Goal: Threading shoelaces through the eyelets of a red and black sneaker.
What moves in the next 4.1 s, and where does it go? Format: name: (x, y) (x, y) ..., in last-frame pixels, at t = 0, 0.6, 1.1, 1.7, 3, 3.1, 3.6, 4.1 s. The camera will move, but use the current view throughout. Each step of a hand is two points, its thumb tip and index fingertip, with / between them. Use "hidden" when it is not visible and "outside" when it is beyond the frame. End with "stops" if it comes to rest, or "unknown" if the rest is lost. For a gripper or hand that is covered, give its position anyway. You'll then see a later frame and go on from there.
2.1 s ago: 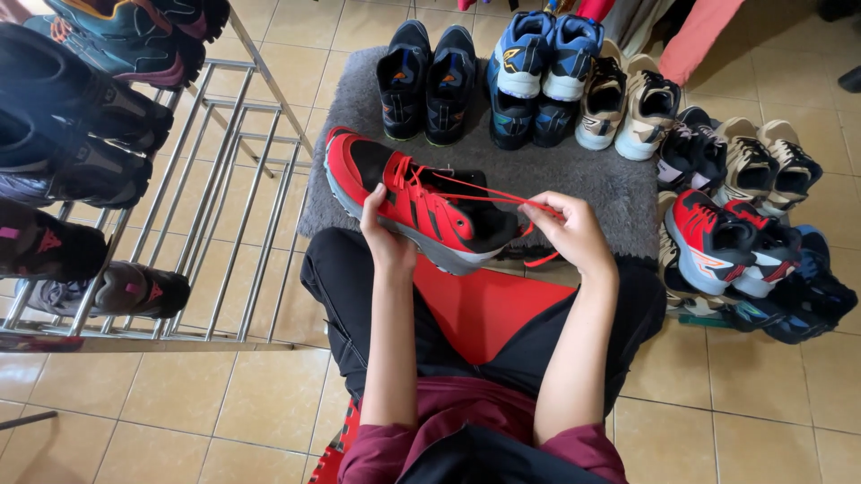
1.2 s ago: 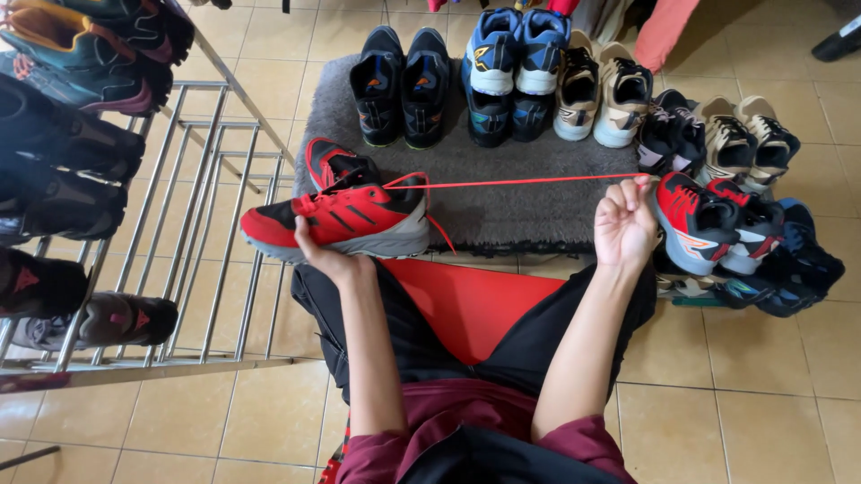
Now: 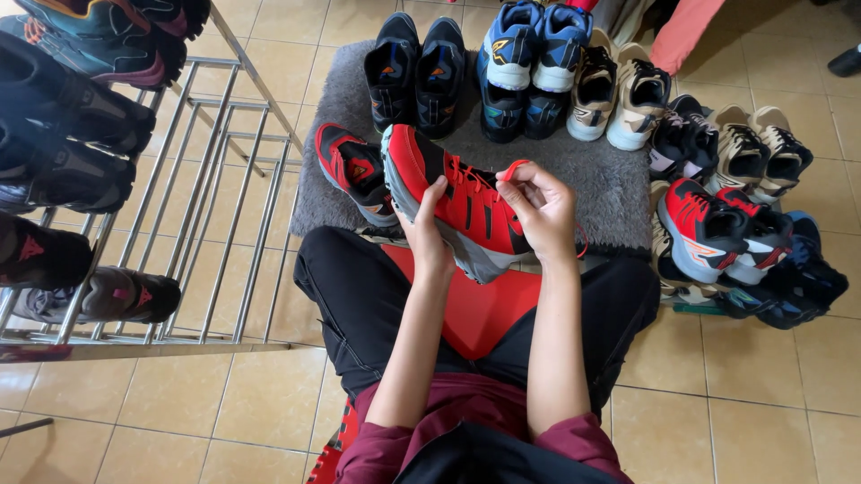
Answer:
red and black sneaker: (455, 204) (451, 206) (443, 206) (446, 202) (422, 196) (423, 196) (446, 197) (448, 197)
red shoelace: (487, 183) (472, 178) (461, 183) (468, 178) (519, 184) (518, 189) (483, 201) (483, 217)
left hand: (451, 169)/(410, 168) (451, 174)/(412, 175) (440, 171)/(405, 179) (446, 173)/(406, 168) (388, 183)/(383, 173) (394, 178)/(388, 167) (444, 206)/(408, 168) (451, 212)/(400, 162)
right hand: (494, 181)/(499, 177) (488, 183)/(490, 184) (472, 193)/(473, 196) (480, 200)/(491, 174) (608, 180)/(610, 185) (612, 182)/(614, 181) (523, 173)/(505, 197) (478, 198)/(474, 197)

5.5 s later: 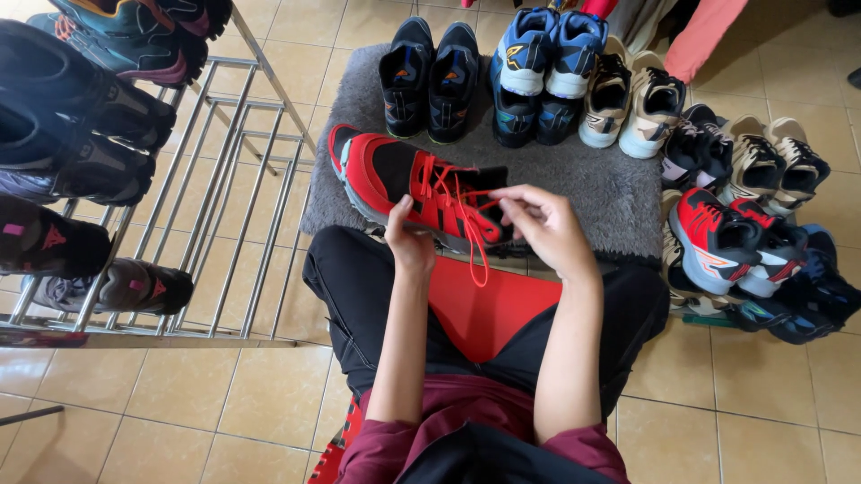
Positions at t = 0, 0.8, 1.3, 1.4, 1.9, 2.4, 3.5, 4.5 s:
red and black sneaker: (428, 192) (435, 194) (438, 195) (439, 197) (419, 198) (383, 192) (245, 206) (323, 186)
red shoelace: (468, 215) (492, 208) (475, 203) (466, 200) (442, 200) (407, 203) (243, 221) (362, 196)
left hand: (405, 196)/(399, 180) (410, 197)/(397, 175) (421, 196)/(401, 172) (422, 194)/(402, 171) (398, 189)/(381, 167) (350, 185)/(332, 166) (226, 210)/(219, 200) (318, 190)/(291, 164)
right hand: (500, 203)/(492, 194) (580, 181)/(566, 192) (510, 204)/(506, 200) (486, 215)/(478, 211) (451, 228)/(443, 233) (462, 201)/(461, 225) (296, 235)/(298, 244) (423, 207)/(416, 200)

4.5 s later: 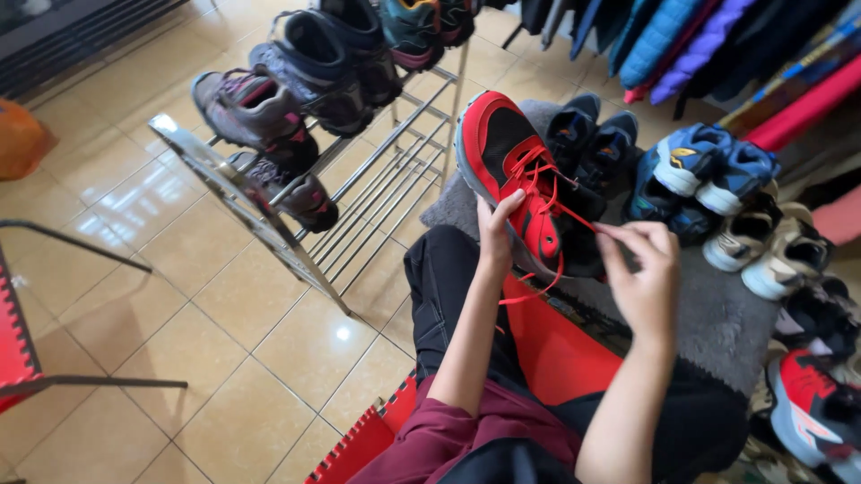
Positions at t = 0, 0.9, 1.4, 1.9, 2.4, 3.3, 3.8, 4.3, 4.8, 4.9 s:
red and black sneaker: (522, 186) (591, 236) (549, 224) (570, 239) (608, 263) (610, 256) (604, 240) (600, 234) (618, 235) (616, 235)
red shoelace: (554, 206) (614, 245) (644, 244) (658, 274) (647, 260) (641, 255) (641, 245) (638, 239) (663, 246) (667, 245)
left hand: (526, 185)/(499, 159) (584, 231)/(585, 198) (520, 213)/(543, 216) (544, 219)/(560, 226) (583, 244)/(585, 256) (591, 240)/(601, 245) (602, 226)/(555, 200) (595, 230)/(565, 200) (625, 243)/(604, 208) (613, 251)/(597, 219)
right hand: (603, 235)/(600, 227) (681, 248)/(670, 265) (803, 307)/(806, 302) (857, 332)/(848, 323) (689, 260)/(695, 259) (663, 264)/(675, 259) (676, 251)/(684, 246) (653, 256)/(665, 243) (687, 254)/(704, 247) (693, 255)/(714, 250)

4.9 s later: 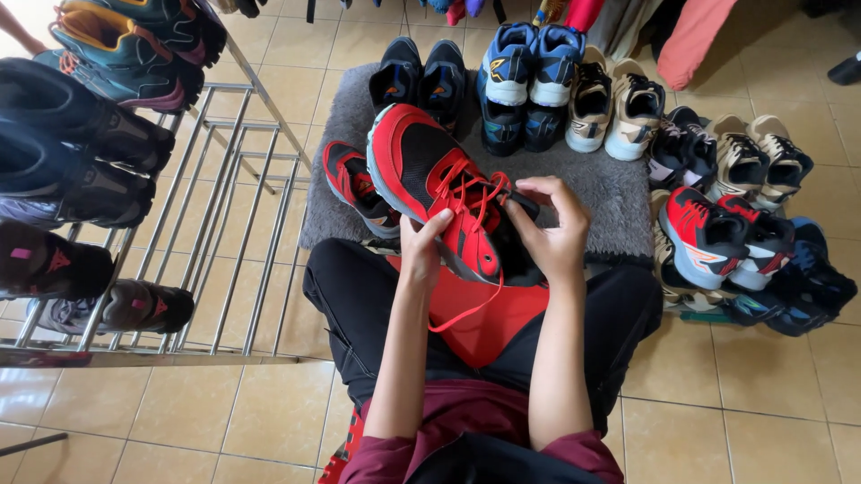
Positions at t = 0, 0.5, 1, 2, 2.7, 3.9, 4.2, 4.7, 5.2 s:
red and black sneaker: (448, 198) (458, 202) (451, 199) (456, 206) (458, 214) (419, 207) (418, 209) (429, 206) (405, 209)
red shoelace: (478, 199) (494, 195) (501, 180) (494, 201) (505, 216) (495, 207) (496, 221) (470, 206) (505, 182)
left hand: (449, 218)/(427, 188) (471, 223)/(447, 184) (468, 208)/(431, 183) (470, 219)/(435, 186) (461, 229)/(443, 192) (428, 201)/(403, 187) (424, 205)/(399, 193) (451, 214)/(415, 185) (413, 196)/(378, 189)
right hand: (506, 196)/(518, 185) (518, 190)/(515, 194) (548, 183)/(559, 201) (515, 203)/(519, 175) (548, 193)/(540, 215) (549, 222)/(551, 244) (534, 221)/(533, 234) (485, 209)/(477, 214) (601, 188)/(586, 198)

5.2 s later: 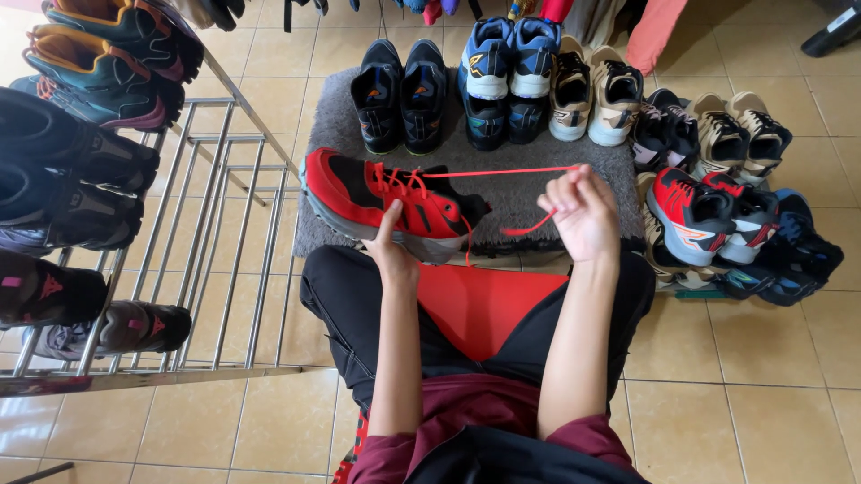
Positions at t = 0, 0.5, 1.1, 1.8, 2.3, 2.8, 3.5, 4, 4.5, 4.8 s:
red and black sneaker: (394, 206) (367, 215) (393, 206) (422, 205) (410, 203) (383, 204) (382, 203) (377, 205) (381, 205) (381, 212)
red shoelace: (491, 172) (508, 173) (486, 195) (461, 181) (448, 184) (419, 183) (409, 183) (434, 200) (431, 208) (447, 229)
left hand: (401, 193)/(366, 188) (363, 193)/(337, 202) (395, 188)/(365, 191) (435, 185)/(401, 181) (431, 192)/(392, 187) (390, 188)/(357, 188) (386, 188)/(357, 195) (376, 189)/(350, 198) stops
right hand: (586, 170)/(572, 181) (648, 182)/(653, 169) (562, 164)/(554, 160) (486, 191)/(488, 178) (475, 202)/(478, 183) (437, 224)/(448, 185) (445, 185)/(455, 191) (457, 206)/(465, 208) (453, 213)/(453, 234) (468, 237)/(484, 259)

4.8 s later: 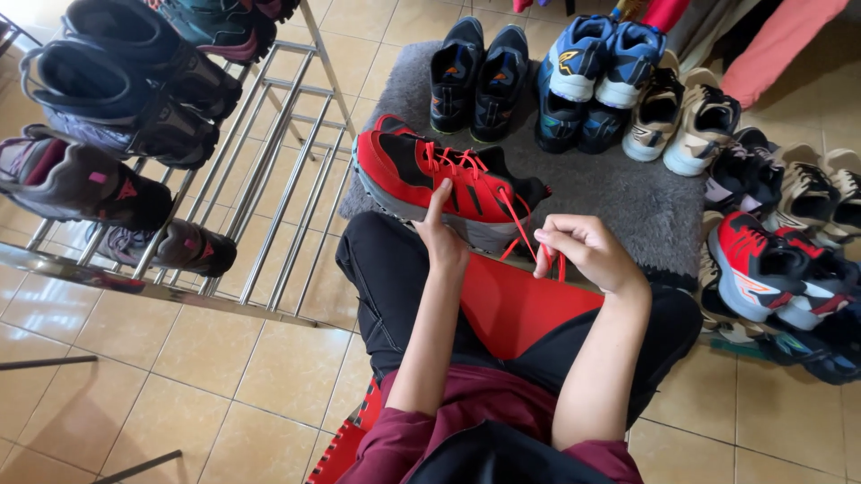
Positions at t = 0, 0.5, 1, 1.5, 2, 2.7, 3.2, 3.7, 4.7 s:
red and black sneaker: (451, 190) (454, 187) (449, 183) (430, 187) (417, 186) (451, 193) (464, 193) (475, 191) (488, 187)
red shoelace: (518, 222) (520, 212) (514, 214) (514, 190) (541, 191) (566, 230) (529, 211) (528, 199) (519, 181)
left hand: (451, 168)/(421, 167) (459, 189)/(445, 181) (449, 182)/(446, 177) (410, 183)/(423, 174) (386, 181)/(404, 169) (426, 180)/(442, 186) (444, 181)/(454, 185) (459, 174)/(464, 178) (489, 175)/(463, 162)
right hand: (538, 234)/(549, 260) (545, 206)/(548, 196) (529, 212)/(529, 209) (577, 195)/(575, 218) (695, 192)/(675, 214) (702, 188)/(699, 197) (579, 190)/(568, 170) (564, 186)/(555, 171) (552, 183)/(551, 184)

